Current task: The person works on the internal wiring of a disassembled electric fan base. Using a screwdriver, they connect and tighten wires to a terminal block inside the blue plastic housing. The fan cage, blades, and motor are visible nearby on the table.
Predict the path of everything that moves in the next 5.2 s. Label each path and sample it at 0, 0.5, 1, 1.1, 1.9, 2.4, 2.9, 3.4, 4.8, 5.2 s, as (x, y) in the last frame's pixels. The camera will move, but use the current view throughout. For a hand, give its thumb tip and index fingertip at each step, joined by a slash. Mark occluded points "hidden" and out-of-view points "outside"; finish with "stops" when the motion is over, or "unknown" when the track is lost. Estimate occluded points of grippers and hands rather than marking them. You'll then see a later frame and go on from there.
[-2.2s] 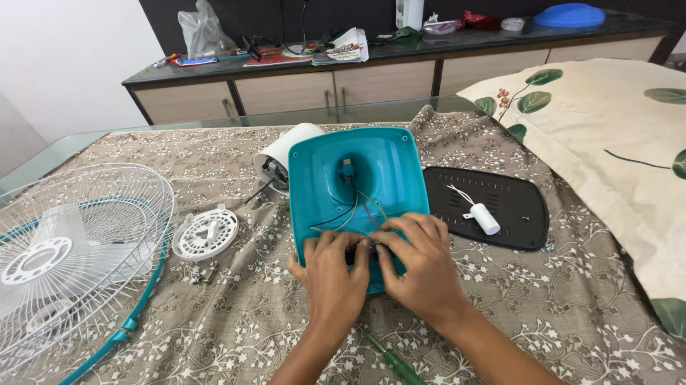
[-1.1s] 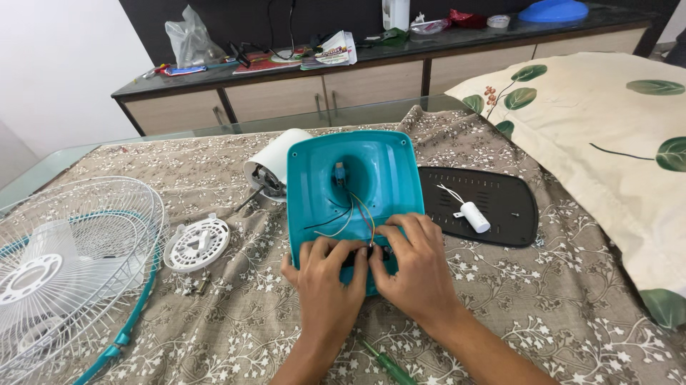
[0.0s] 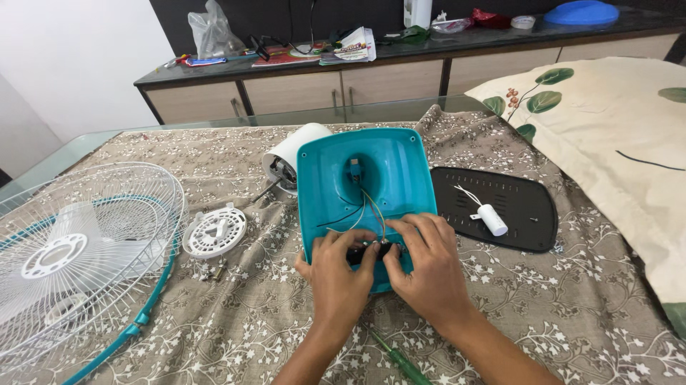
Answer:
thin black wire: (345, 217) (345, 217) (345, 217) (345, 217) (345, 217) (347, 214) (358, 210) (374, 210) stops
left hand: (376, 248)/(372, 242) (374, 255)/(364, 233) (355, 253)/(345, 247) (347, 248)/(329, 238) (350, 239)/(340, 242) (340, 236)/(324, 219) (355, 235)/(345, 230) (373, 247)/(369, 234) (376, 249)/(369, 235) (368, 244)/(362, 240)
right hand: (393, 248)/(391, 223) (394, 249)/(391, 223) (395, 249)/(391, 222) (395, 248)/(390, 222) (392, 247)/(388, 230) (392, 246)/(387, 232) (391, 247)/(387, 232) (382, 250)/(376, 229) (391, 244)/(382, 231) (390, 245)/(380, 234)

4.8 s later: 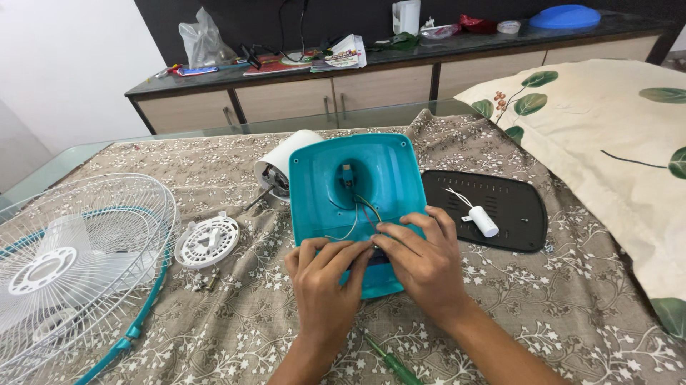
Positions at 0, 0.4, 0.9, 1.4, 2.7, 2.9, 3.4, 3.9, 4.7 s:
left hand: (370, 255)/(363, 241) (362, 250)/(356, 246) (346, 250)/(341, 256) (355, 258)/(354, 249) (360, 252)/(358, 245) (360, 251)/(358, 244) (357, 260)/(356, 248) stops
right hand: (385, 249)/(376, 236) (384, 250)/(374, 239) (388, 252)/(376, 241) (384, 261)/(377, 248) (371, 254)/(375, 242) (369, 254)/(373, 244) (373, 262)/(379, 253) stops

